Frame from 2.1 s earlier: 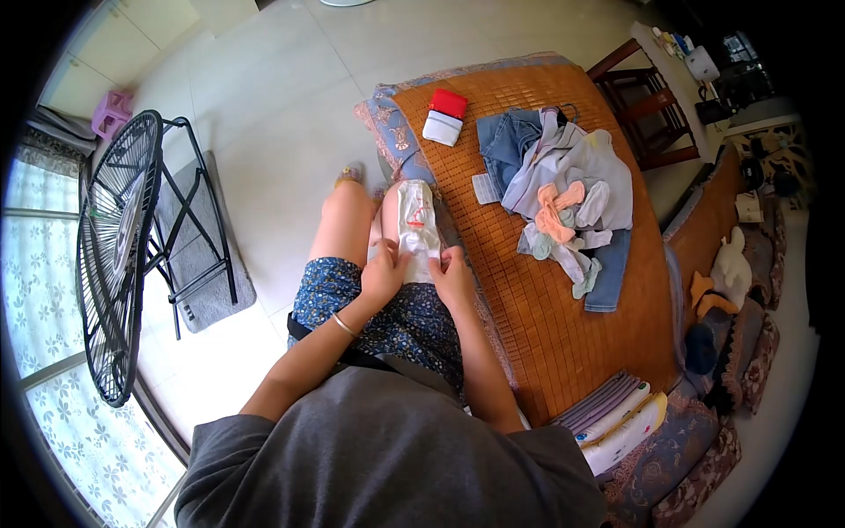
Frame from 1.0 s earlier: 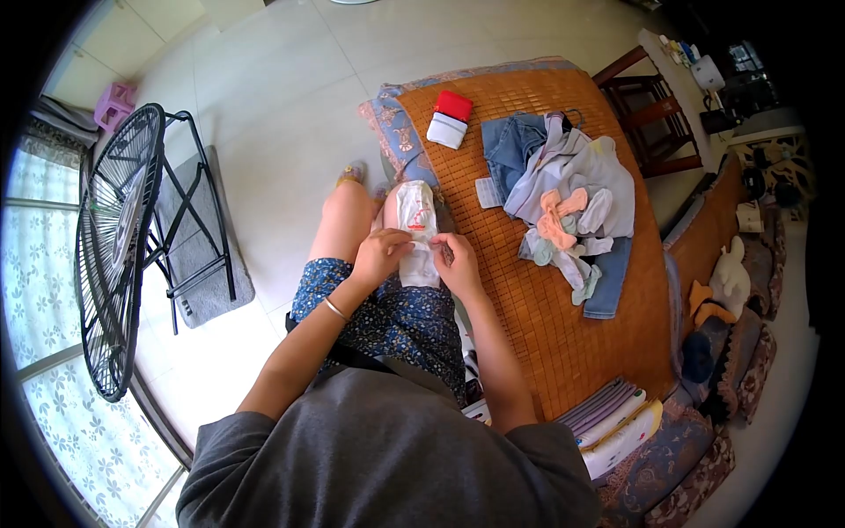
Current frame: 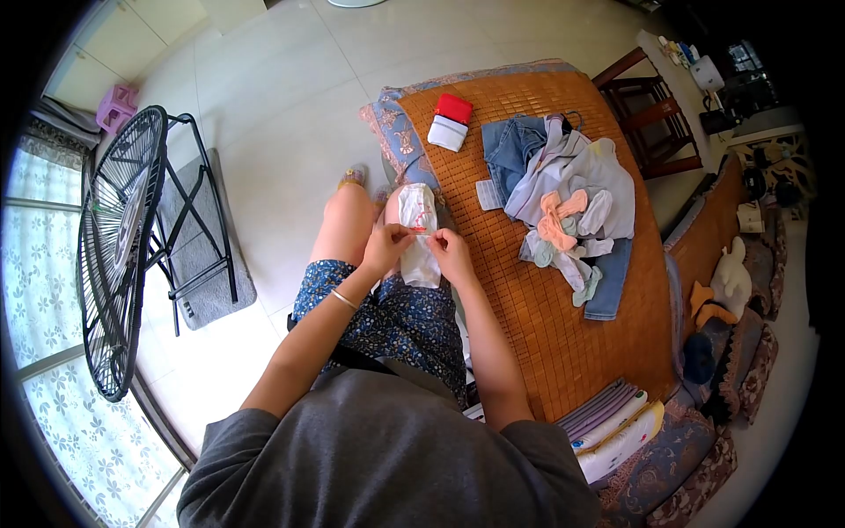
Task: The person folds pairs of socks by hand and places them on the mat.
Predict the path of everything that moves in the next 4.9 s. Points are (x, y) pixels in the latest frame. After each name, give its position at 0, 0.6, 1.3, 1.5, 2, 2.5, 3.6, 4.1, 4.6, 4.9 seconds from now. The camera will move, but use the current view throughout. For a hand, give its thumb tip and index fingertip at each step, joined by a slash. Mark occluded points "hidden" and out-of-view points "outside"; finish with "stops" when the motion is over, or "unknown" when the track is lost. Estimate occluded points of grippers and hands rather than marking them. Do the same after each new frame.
left hand: (412, 238)/(410, 237) (415, 268)/(421, 245) (418, 295)/(420, 248) (415, 283)/(416, 243) (420, 258)/(420, 248) (425, 262)/(418, 249) (420, 258)/(425, 248) (416, 268)/(416, 238) (420, 218)/(418, 191) (418, 218)/(409, 191)
right hand: (428, 240)/(431, 240) (424, 267)/(429, 245) (428, 258)/(432, 230) (418, 265)/(425, 237) (451, 252)/(449, 237) (435, 253)/(438, 247) (438, 253)/(435, 244) (429, 265)/(441, 239) (421, 206)/(421, 187) (415, 210)/(424, 190)

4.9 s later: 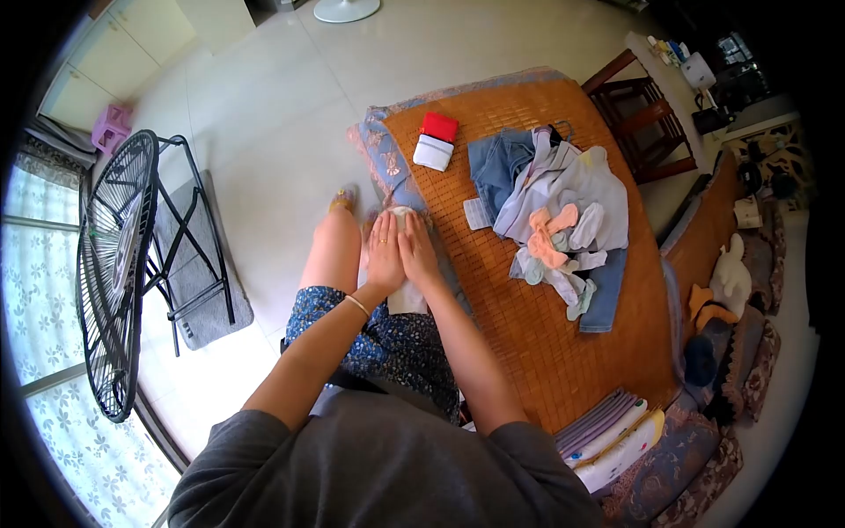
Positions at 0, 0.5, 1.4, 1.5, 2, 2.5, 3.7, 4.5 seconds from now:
white sock with red print: (403, 264) (405, 262) (408, 264) (408, 261) (411, 250) (429, 268) (404, 292) (404, 292)
white sock with red print: (590, 260) (590, 260) (590, 260) (590, 260) (590, 260) (590, 260) (625, 264) (402, 257)
left hand: (404, 242)/(395, 215) (378, 227)/(373, 209) (398, 234)/(392, 209) (391, 233)/(386, 209) (408, 279)/(412, 253) (415, 285)/(415, 255) (409, 267)/(411, 245) (398, 239)/(397, 235)
right hand: (401, 234)/(410, 213) (416, 226)/(426, 212) (410, 222)/(423, 209) (420, 222)/(428, 213) (417, 275)/(430, 251) (437, 279)/(438, 276) (650, 275)/(658, 255) (426, 251)/(435, 241)

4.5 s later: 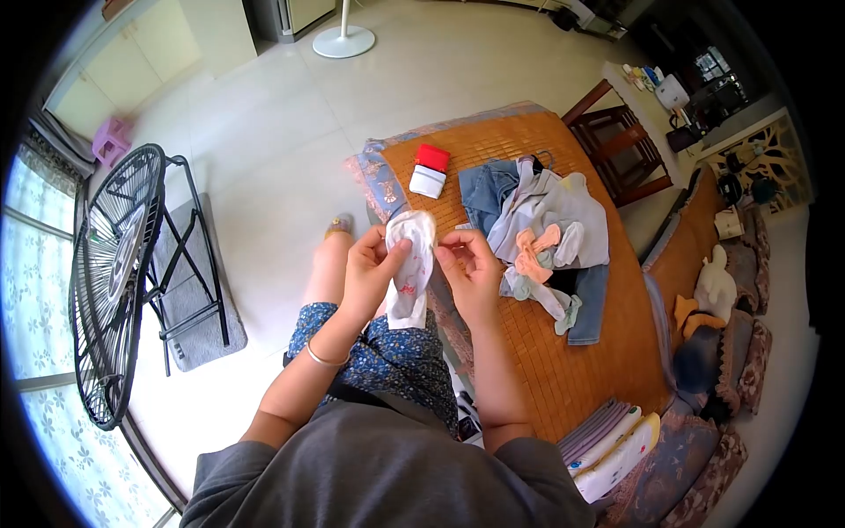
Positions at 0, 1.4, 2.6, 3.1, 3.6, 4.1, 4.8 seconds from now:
left hand: (408, 245)/(406, 242) (380, 236)/(390, 242) (390, 229)/(399, 231) (398, 230)/(397, 233) (390, 232)/(398, 244) (385, 227)/(392, 239) (382, 242)/(387, 250)
right hand: (433, 253)/(440, 244) (439, 231)/(431, 222) (446, 237)/(452, 230) (419, 244)/(422, 242) (442, 232)/(440, 231) (438, 231)/(434, 232) (434, 240)/(421, 252)

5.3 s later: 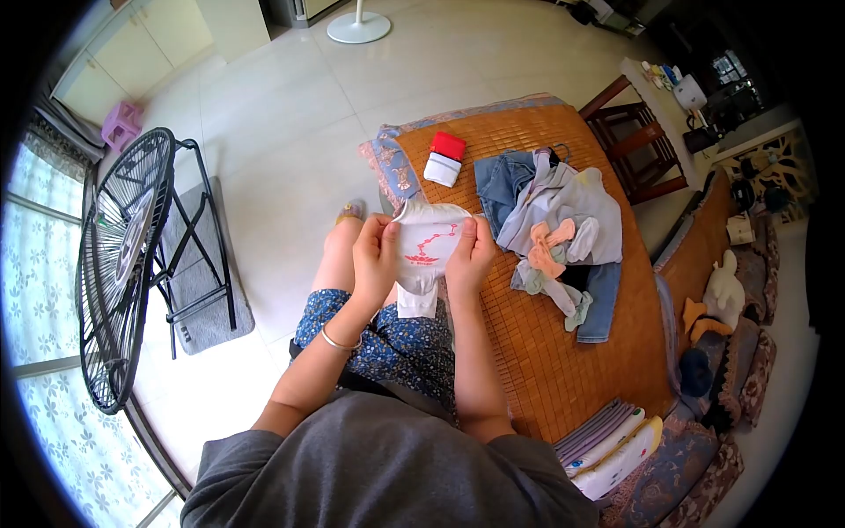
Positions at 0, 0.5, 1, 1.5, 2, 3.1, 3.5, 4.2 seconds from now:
white sock with red print: (426, 247) (426, 254) (420, 258) (411, 260) (408, 257) (420, 247) (419, 250) (435, 244)
left hand: (394, 223)/(397, 230) (413, 246)/(420, 252) (398, 238)/(402, 247) (384, 239)/(397, 246) (383, 238)/(398, 246) (405, 241)/(415, 242) (393, 233)/(398, 250) (426, 280)/(422, 259)
right hand: (469, 218)/(460, 226) (477, 219)/(455, 222) (452, 235)/(443, 244) (440, 231)/(434, 238) (431, 245)/(420, 247) (444, 230)/(441, 235) (446, 233)/(441, 237) (471, 227)/(461, 230)

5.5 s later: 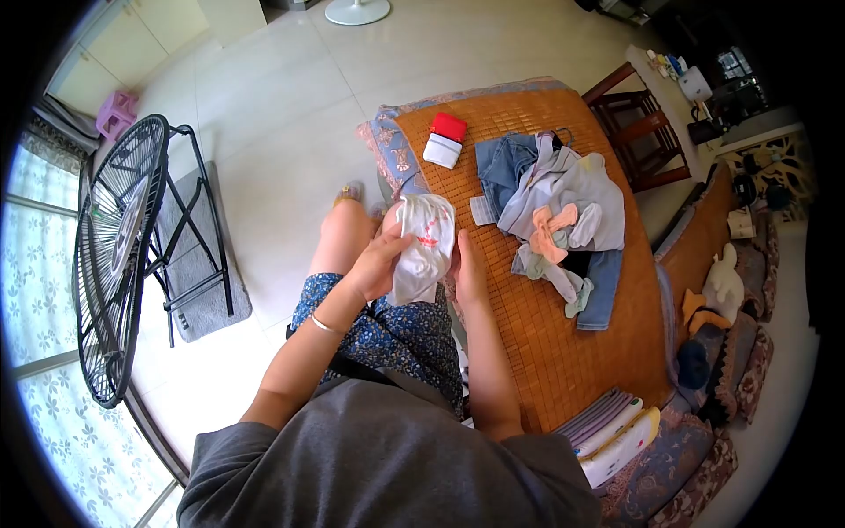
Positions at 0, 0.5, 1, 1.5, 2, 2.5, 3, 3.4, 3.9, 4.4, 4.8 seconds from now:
white sock with red print: (422, 248) (446, 268) (418, 254) stops
left hand: (411, 236)/(426, 223) (432, 314)/(427, 283) (420, 287)/(419, 274) (394, 242)/(388, 243) (413, 225)/(413, 213) (411, 227)/(416, 206) (420, 235)/(414, 206) (416, 241)/(414, 207) (412, 257)/(414, 252) (410, 254)/(410, 251) (406, 254)/(408, 249)
right hand: (463, 232)/(443, 234) (460, 231)/(456, 221) (421, 214)/(419, 213) (419, 213)/(421, 212) (424, 205)/(425, 213) (429, 208)/(432, 215) (417, 268)/(421, 255) (413, 271)/(414, 256) (425, 261)/(429, 255) (424, 252)/(426, 252) (421, 250)/(429, 250)

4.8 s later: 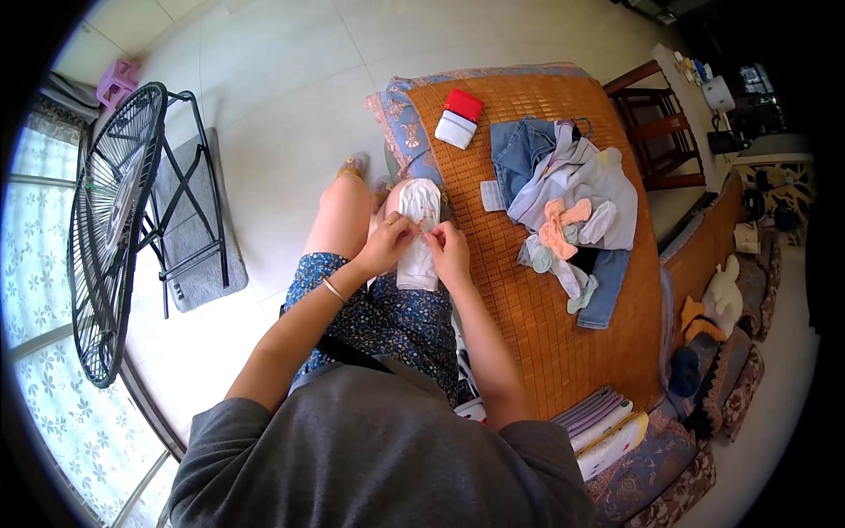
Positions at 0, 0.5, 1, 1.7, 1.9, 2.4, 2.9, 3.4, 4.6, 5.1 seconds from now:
left hand: (410, 238)/(413, 232) (410, 236)/(414, 230) (411, 242)/(408, 233) (412, 257)/(423, 234) (413, 257)/(424, 234) (418, 265)/(424, 235) (406, 234)/(408, 208) (429, 218)/(423, 187) (415, 188)/(418, 171) (418, 196)/(415, 173)
right hand: (427, 234)/(434, 235) (429, 241)/(431, 236) (412, 264)/(421, 249) (422, 266)/(425, 240) (427, 265)/(436, 237) (402, 266)/(419, 233) (456, 235)/(460, 221) (420, 207)/(426, 185) (434, 192)/(433, 176) (421, 195)/(429, 174)

